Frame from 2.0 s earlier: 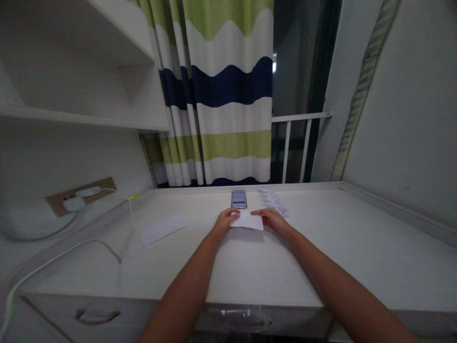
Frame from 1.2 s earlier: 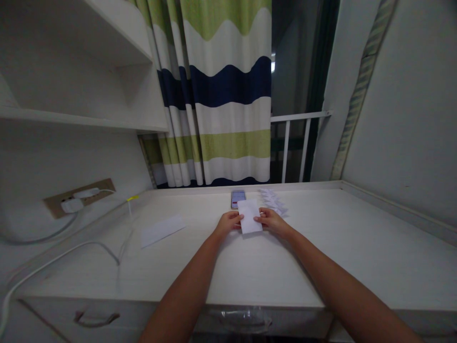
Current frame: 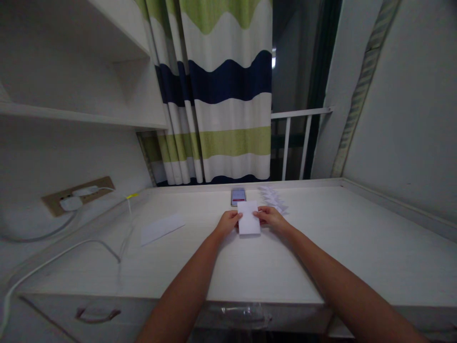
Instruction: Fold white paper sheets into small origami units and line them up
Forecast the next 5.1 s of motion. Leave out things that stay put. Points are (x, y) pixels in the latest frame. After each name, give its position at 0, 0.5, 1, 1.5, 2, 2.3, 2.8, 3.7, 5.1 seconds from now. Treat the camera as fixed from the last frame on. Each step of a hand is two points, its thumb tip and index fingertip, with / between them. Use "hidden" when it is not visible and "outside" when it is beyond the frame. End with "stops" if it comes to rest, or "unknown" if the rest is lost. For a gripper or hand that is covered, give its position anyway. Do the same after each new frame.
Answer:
folded white paper sheet: (248, 217) (248, 217) (247, 216) (246, 214) (244, 211) (243, 209) (242, 209) (248, 217) (249, 221)
left hand: (245, 214)/(244, 220) (245, 214)/(244, 219) (244, 214)/(242, 217) (243, 211)/(241, 215) (240, 209)/(239, 213) (239, 207)/(238, 212) (238, 207)/(236, 213) (245, 214)/(244, 217) (246, 217)/(244, 221)

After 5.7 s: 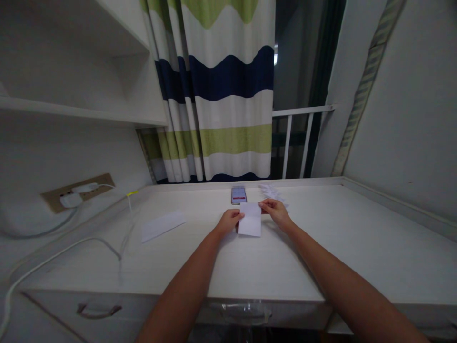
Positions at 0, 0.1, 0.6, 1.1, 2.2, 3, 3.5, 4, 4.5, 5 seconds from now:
left hand: (247, 215)/(244, 220) (247, 215)/(245, 220) (245, 209)/(243, 212) (244, 211)/(246, 208) (245, 209)/(241, 209) (247, 208)/(246, 209) (247, 209)/(248, 211) stops
right hand: (258, 204)/(260, 207) (258, 203)/(261, 206) (254, 213)/(257, 212) (258, 210)/(255, 208) (253, 207)/(253, 206) (252, 208)/(251, 208) (252, 208)/(254, 211) stops

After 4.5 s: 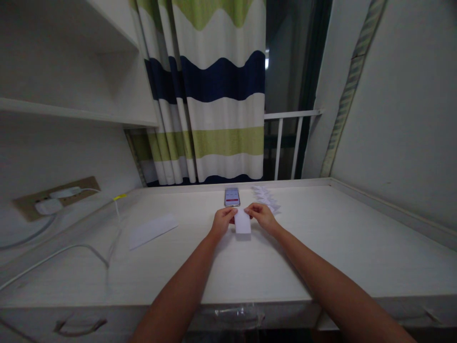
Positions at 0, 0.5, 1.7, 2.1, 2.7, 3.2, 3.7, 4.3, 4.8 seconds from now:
left hand: (239, 210)/(239, 214) (240, 211)/(239, 216) (243, 214)/(239, 219) (242, 217)/(240, 220) (241, 216)/(239, 214) (241, 212)/(240, 219) (242, 214)/(242, 218) (238, 219)/(239, 213) (239, 217)/(241, 214)
right hand: (244, 210)/(247, 214) (246, 208)/(250, 213) (249, 205)/(252, 211) (252, 203)/(255, 210) (247, 208)/(245, 206) (246, 210)/(245, 208) stops

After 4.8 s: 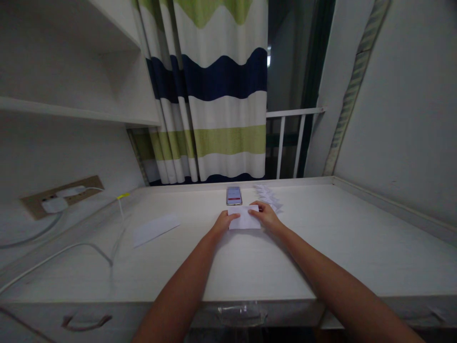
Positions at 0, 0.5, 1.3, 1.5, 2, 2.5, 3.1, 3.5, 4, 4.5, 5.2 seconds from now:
folded white paper sheet: (243, 217) (243, 224) (243, 224) (243, 223) (240, 224) (237, 225) (237, 224) (239, 222) (241, 216) (243, 219) (245, 222)
left hand: (241, 215)/(243, 213) (239, 214)/(240, 214) (238, 213)/(240, 214) (237, 214)/(239, 215) (237, 212)/(237, 216) (237, 211)/(236, 213) (236, 210)/(238, 213) (238, 208)/(237, 205) (244, 218)/(242, 212) (245, 221)/(243, 215) (246, 225)/(245, 219)
right hand: (248, 212)/(250, 209) (245, 218)/(246, 216) (244, 216)/(247, 216) (244, 214)/(244, 215) (246, 214)/(240, 212) (247, 221)/(236, 216) (242, 217)/(238, 214) (242, 218)/(243, 211) (245, 214)/(245, 210) (245, 211)/(246, 213) (245, 212)/(248, 214)

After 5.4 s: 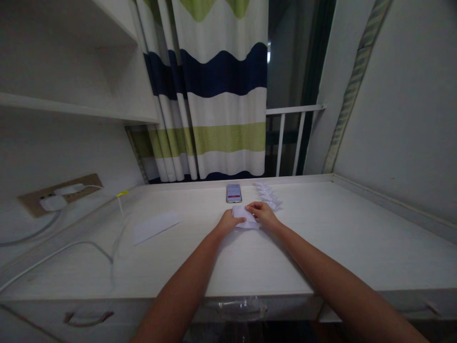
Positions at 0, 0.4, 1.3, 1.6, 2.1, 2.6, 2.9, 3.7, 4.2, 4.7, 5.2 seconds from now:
folded white paper sheet: (245, 217) (244, 216) (239, 212) (239, 211) (247, 220) (249, 220) (249, 221) (247, 218) (245, 226) stops
left hand: (245, 220)/(245, 213) (244, 218)/(243, 210) (239, 213)/(238, 207) (238, 213)/(236, 207) (246, 221)/(245, 213) (244, 213)/(248, 205) (242, 215)/(249, 207) unknown

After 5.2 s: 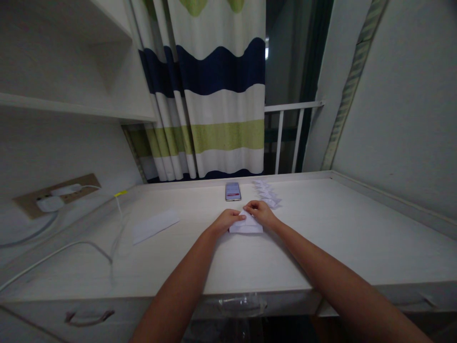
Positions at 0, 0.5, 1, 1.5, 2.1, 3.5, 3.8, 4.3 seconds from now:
folded white paper sheet: (246, 224) (247, 223) (246, 223) (247, 222) (248, 219) (250, 220) (240, 207) (240, 207)
left hand: (248, 218)/(246, 221) (247, 218)/(246, 221) (247, 217)/(245, 222) (246, 213)/(243, 222) (246, 212)/(245, 220) (249, 220)/(251, 219) (241, 208)/(241, 206) (236, 208)/(237, 204)
right hand: (244, 208)/(245, 213) (243, 209)/(244, 213) (243, 209)/(243, 213) (243, 210)/(242, 213) (246, 206)/(246, 210) (246, 205)/(246, 212) (248, 206)/(245, 201) (247, 209)/(244, 200)

